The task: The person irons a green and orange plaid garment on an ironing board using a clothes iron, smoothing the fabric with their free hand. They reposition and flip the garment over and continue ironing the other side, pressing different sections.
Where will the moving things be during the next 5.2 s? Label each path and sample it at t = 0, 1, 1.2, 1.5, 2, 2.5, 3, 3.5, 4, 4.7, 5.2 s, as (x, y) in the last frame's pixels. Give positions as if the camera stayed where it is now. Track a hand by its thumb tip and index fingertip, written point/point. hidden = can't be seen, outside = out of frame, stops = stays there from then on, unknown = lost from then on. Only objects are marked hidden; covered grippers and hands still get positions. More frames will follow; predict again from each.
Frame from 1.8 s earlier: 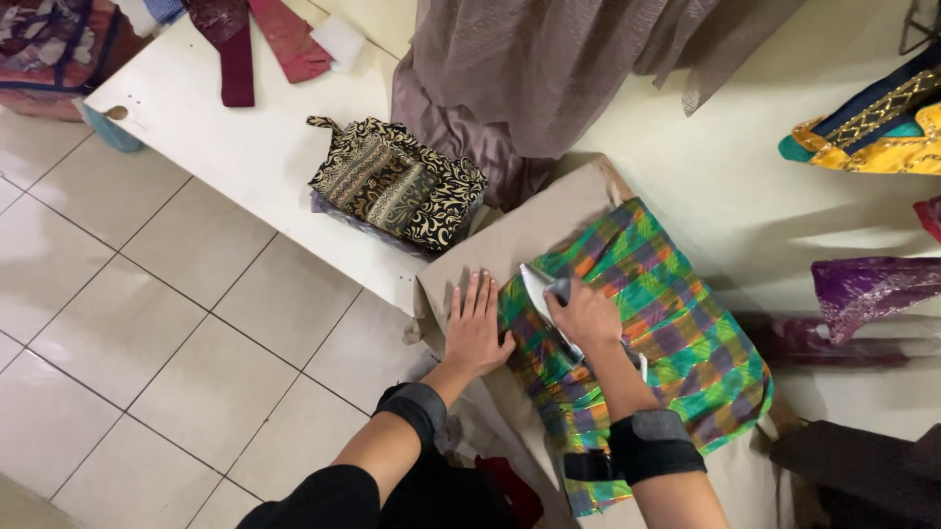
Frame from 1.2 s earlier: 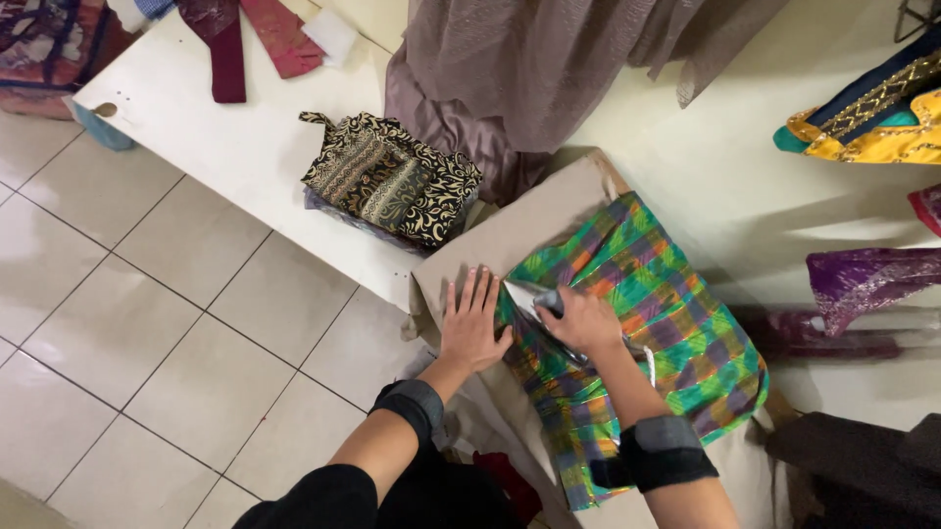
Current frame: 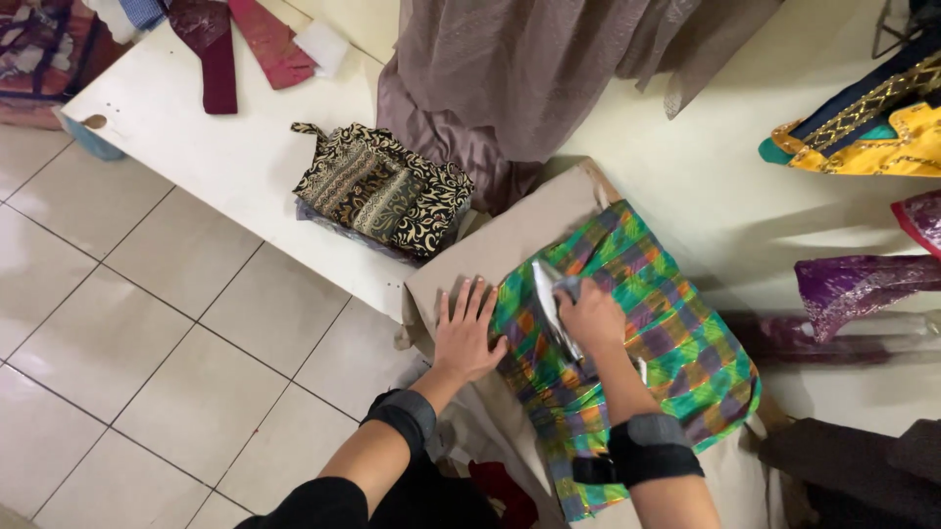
silver clothes iron: (562, 309) (564, 293) (587, 272) (571, 293) (577, 292) (566, 323) (586, 378) (587, 369) (594, 367) (603, 359) (610, 344)
left hand: (502, 337)/(496, 287) (500, 339)/(494, 288) (504, 346)/(501, 295) (526, 306)/(541, 264) (523, 298)/(545, 255) (523, 298)/(541, 261) (551, 349)/(566, 291) (541, 346)/(559, 292) (546, 343)/(565, 300) (545, 340)/(564, 297) (543, 340)/(561, 293)
right hand: (556, 295)/(582, 300) (561, 278)/(582, 284) (591, 251)/(609, 265) (571, 274)/(592, 289) (586, 268)/(603, 286) (578, 311)/(588, 333) (578, 370)/(600, 382) (577, 369)/(600, 374) (588, 367)/(608, 373) (603, 350)/(621, 363) (609, 333)/(628, 351)

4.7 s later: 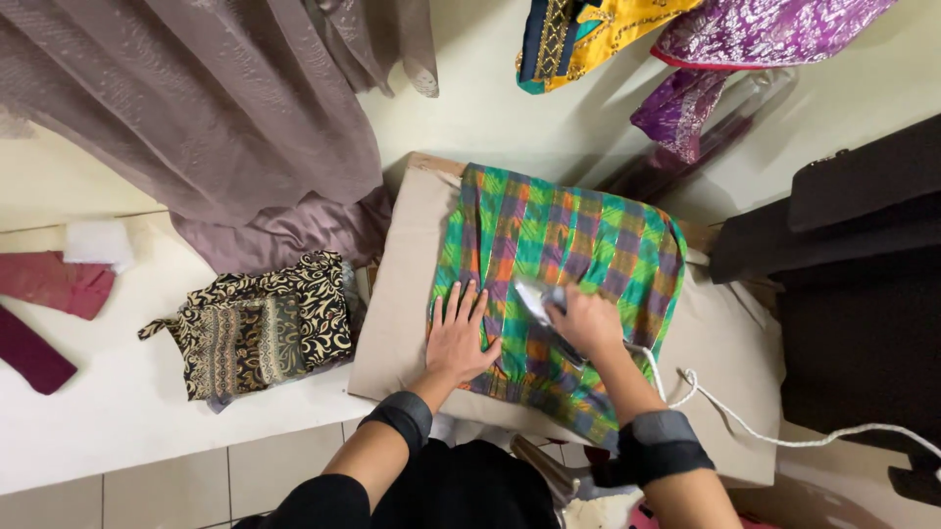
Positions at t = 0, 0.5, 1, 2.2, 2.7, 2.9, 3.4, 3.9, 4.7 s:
silver clothes iron: (553, 314) (550, 297) (545, 284) (608, 337) (609, 318) (612, 295) (612, 305) (623, 296) (605, 327)
left hand: (498, 339)/(486, 292) (496, 341)/(481, 290) (496, 342)/(481, 292) (527, 334)/(522, 282) (563, 341)/(564, 287) (564, 340)/(565, 286) unknown
right hand: (546, 309)/(568, 304) (541, 291)/(567, 290) (537, 272)/(563, 271) (606, 319)/(626, 327) (607, 305)/(623, 314) (612, 282)/(628, 291) (610, 294)/(627, 303) (614, 288)/(633, 297) (598, 321)/(617, 323)

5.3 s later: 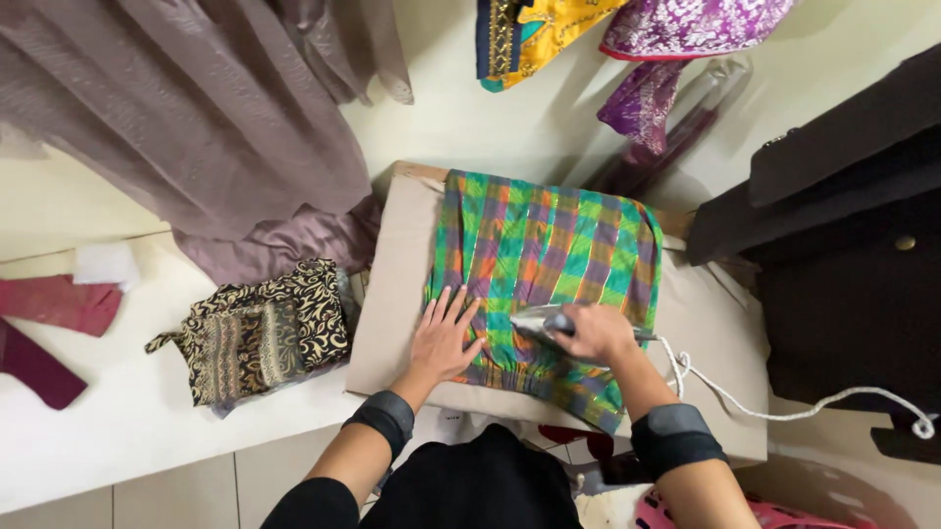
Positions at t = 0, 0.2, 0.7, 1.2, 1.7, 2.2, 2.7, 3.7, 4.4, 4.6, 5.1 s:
silver clothes iron: (557, 328) (546, 319) (501, 299) (497, 284) (485, 267) (472, 268) (483, 288) (494, 320) (482, 296) (475, 307) (479, 305)
left hand: (480, 341)/(478, 298) (471, 337)/(461, 294) (461, 340)/(440, 295) (459, 341)/(438, 292) (457, 340)/(435, 293) (455, 340)/(434, 294) (451, 333)/(431, 299) (460, 346)/(426, 315) stops
right hand: (555, 332)/(569, 322) (539, 318)/(555, 306) (494, 299)/(517, 290) (485, 280)/(510, 272) (471, 261)/(495, 255) (461, 262)/(486, 251) (469, 282)/(492, 270) (490, 319)/(495, 297) (470, 297)/(489, 277) (472, 303)/(484, 284) (469, 300)/(482, 281)

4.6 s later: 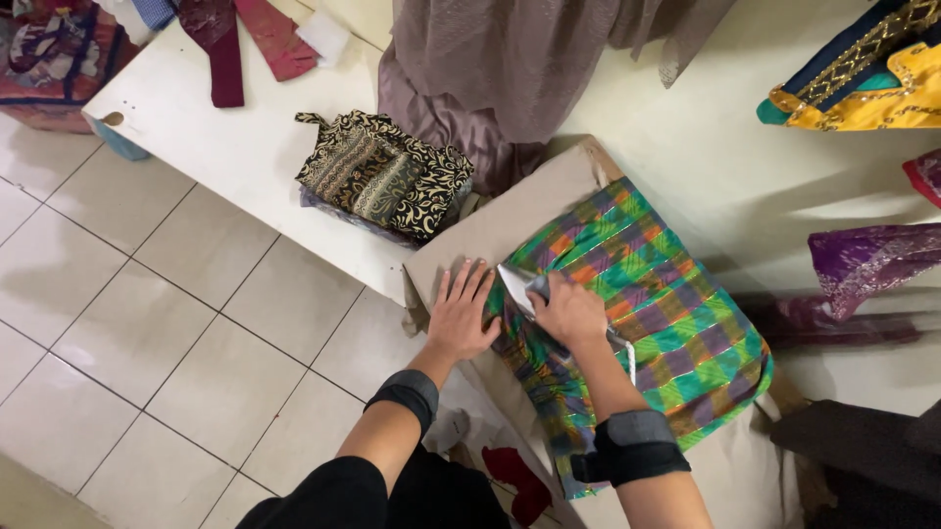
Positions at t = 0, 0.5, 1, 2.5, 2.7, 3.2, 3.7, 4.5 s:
silver clothes iron: (534, 301) (538, 302) (545, 297) (620, 370) (629, 390) (660, 399) (653, 390) (675, 404)
left hand: (496, 322)/(491, 272) (498, 321)/(491, 270) (499, 322)/(495, 270) (500, 322)/(497, 274) (523, 311)/(509, 264) (584, 376)/(580, 316) stops
right hand: (535, 294)/(557, 291) (535, 290)/(557, 287) (542, 285)/(568, 286) (619, 352)/(639, 358) (626, 379)/(645, 387) (657, 385)/(672, 398) (654, 378)/(671, 389) (674, 388)/(693, 400)

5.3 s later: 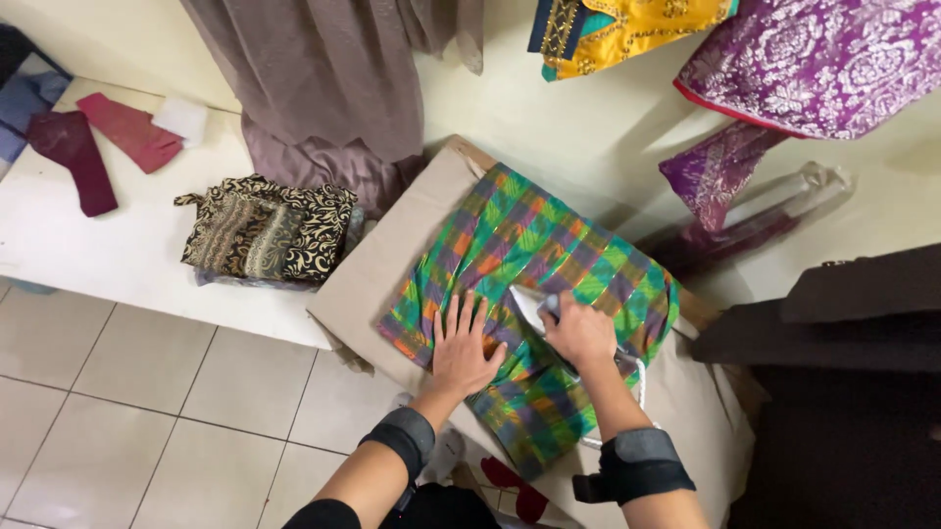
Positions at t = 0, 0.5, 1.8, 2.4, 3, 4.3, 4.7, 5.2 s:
silver clothes iron: (547, 322) (536, 298) (479, 244) (518, 291) (562, 324) (468, 268) (458, 266) (466, 276)
left hand: (502, 344)/(483, 298) (461, 314)/(441, 269) (447, 297)/(423, 250) (450, 298)/(427, 249) (450, 293)/(428, 246) (422, 291)/(415, 256) stops
right hand: (542, 316)/(563, 313) (528, 291)/(550, 291) (470, 236)/(496, 237) (511, 279)/(538, 283) (556, 314)/(577, 319) (463, 265)/(484, 259) (453, 264)/(474, 259) (456, 272)/(482, 269)

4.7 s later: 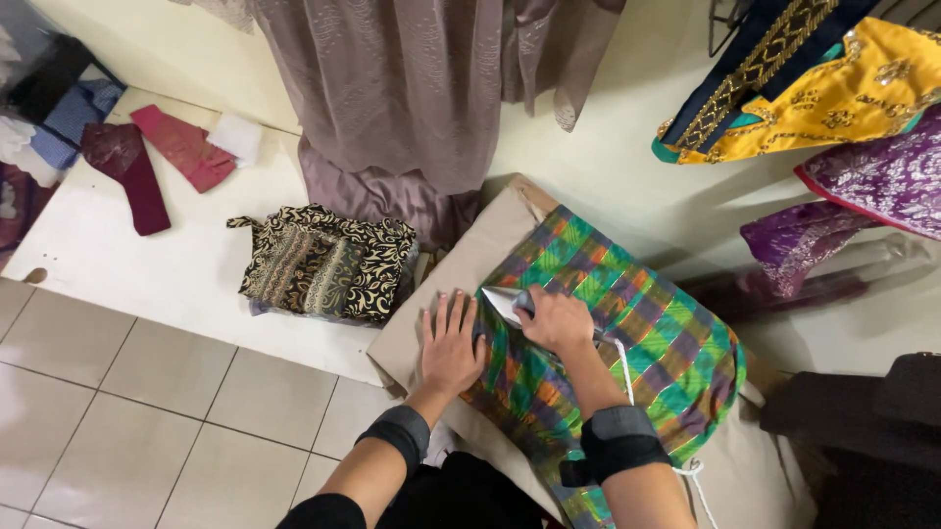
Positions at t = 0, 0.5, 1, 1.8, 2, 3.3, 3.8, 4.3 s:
silver clothes iron: (523, 313) (531, 323) (596, 359) (563, 318) (550, 301) (641, 392) (645, 398) (653, 414)
left hand: (483, 336)/(477, 299) (485, 338)/(479, 301) (485, 337)/(479, 300) (522, 344)/(509, 296) (520, 344)/(506, 295) (576, 376)/(572, 325) (577, 385)/(574, 333) (577, 386)/(575, 335)
right hand: (521, 312)/(539, 306) (523, 320)/(545, 316) (589, 351)/(609, 349) (558, 311)/(580, 311) (545, 292)/(568, 290) (639, 382)/(657, 388) (642, 397)/(659, 399) (653, 416)/(667, 416)

